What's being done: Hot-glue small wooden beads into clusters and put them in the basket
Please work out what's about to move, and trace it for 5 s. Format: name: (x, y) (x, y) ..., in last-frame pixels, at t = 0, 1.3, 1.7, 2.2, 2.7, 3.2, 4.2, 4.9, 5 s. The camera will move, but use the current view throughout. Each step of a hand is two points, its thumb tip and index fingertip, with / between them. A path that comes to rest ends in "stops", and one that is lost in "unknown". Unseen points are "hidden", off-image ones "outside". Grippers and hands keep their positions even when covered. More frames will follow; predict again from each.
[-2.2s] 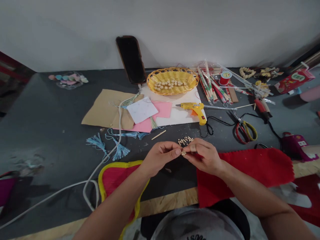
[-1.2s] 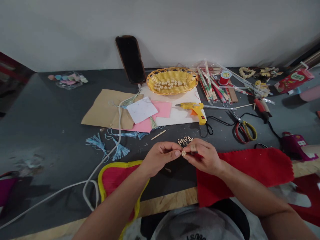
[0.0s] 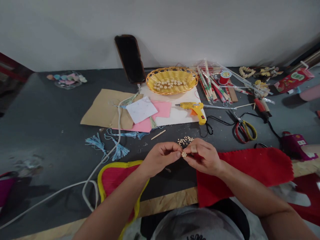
small wooden bead cluster: (184, 155) (183, 155) (183, 155) (183, 153) (187, 149) (181, 80) (173, 86) hidden hidden
left hand: (183, 153)/(181, 157) (184, 156)/(180, 158) (184, 156)/(180, 157) (183, 154)/(181, 156) (175, 143)/(176, 143) (169, 142)/(174, 143) stops
right hand: (185, 157)/(184, 155) (183, 157)/(183, 155) (184, 156)/(183, 154) (184, 156)/(184, 153) (189, 151)/(188, 149) (183, 82)/(183, 83) (177, 86)/(176, 88) (179, 81)/(176, 82) (180, 79)/(178, 81)

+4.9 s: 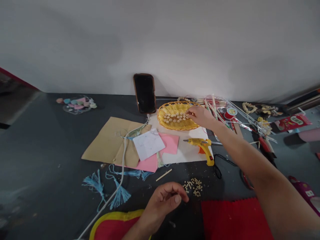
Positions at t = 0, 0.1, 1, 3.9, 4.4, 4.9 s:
yellow woven basket: (178, 117) (178, 117) (178, 117) (175, 125) stops
left hand: (182, 196)/(186, 198) (183, 196)/(185, 198) (183, 197)/(186, 198) (155, 132)/(155, 127) (138, 129)/(130, 113) (145, 191)/(140, 192)
right hand: (189, 115)/(186, 116) (191, 114)/(188, 114) (190, 117)/(187, 119) (198, 126)/(197, 125) (207, 129)/(207, 124) (261, 189)/(249, 179)

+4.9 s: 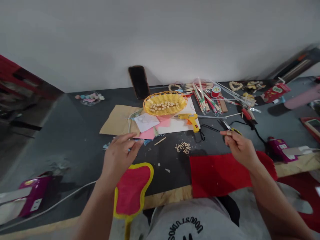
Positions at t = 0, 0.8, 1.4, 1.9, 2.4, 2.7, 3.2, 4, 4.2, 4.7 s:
left hand: (141, 141)/(139, 145) (139, 176)/(140, 167) (176, 151)/(186, 143) (174, 154)/(186, 151) (172, 146)/(174, 142) (173, 139)/(175, 143) (171, 143)/(173, 138) (176, 148)/(178, 149) (174, 145)/(176, 146) (175, 144)/(177, 143)
right hand: (227, 137)/(221, 134) (219, 173)/(214, 169) (208, 143)/(204, 144) (198, 149)/(194, 148) (192, 146)/(188, 146) (187, 142)/(185, 140) (186, 143)/(185, 144) (180, 150)/(179, 151) (183, 148)/(181, 145) (198, 127)/(199, 123)

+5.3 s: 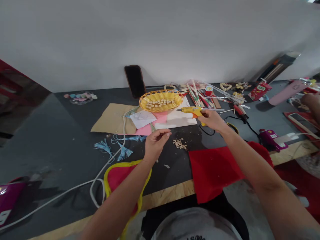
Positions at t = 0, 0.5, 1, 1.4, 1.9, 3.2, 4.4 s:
yellow hot glue gun: (196, 113) (201, 127) (198, 130) (198, 133) (196, 134) (199, 126) (195, 136)
left hand: (169, 134)/(169, 131) (170, 133)/(170, 132) (169, 132)/(168, 132) (170, 133)/(169, 133) (170, 133)/(169, 132) (181, 139)/(183, 138) (169, 132)/(168, 134)
right hand: (197, 118)/(197, 117) (201, 134)/(196, 131) (201, 131)/(195, 133) (200, 136)/(193, 138) (199, 138)/(192, 138) (201, 128)/(198, 127) (197, 140)/(191, 137)

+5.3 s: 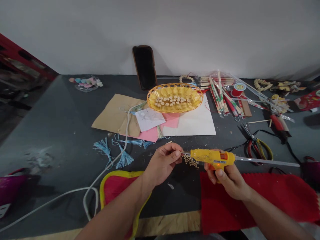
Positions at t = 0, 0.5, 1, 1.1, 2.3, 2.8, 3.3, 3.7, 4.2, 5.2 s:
yellow hot glue gun: (214, 158) (214, 158) (214, 158) (214, 158) (214, 158) (213, 158) (222, 147) (225, 135) (218, 128) (221, 129)
small wooden bead: (182, 153) (182, 153) (182, 153) (182, 153) (182, 153) (181, 152) (179, 150) (179, 149) (174, 146) (187, 161)
left hand: (182, 152)/(180, 153) (182, 153)/(180, 153) (182, 153)/(180, 153) (182, 153)/(180, 153) (181, 153)/(180, 153) (182, 153)/(180, 153) (180, 151)/(178, 150) (180, 150)/(178, 149) (175, 147)/(173, 145) (189, 161)/(186, 159)
right hand: (219, 169)/(208, 169) (218, 169)/(208, 169) (219, 170)/(209, 171) (219, 170)/(209, 169) (218, 171)/(210, 170) (217, 171)/(209, 171) (227, 153)/(220, 157) (225, 136)/(223, 135) (226, 137)/(227, 129) (195, 164)/(195, 165)

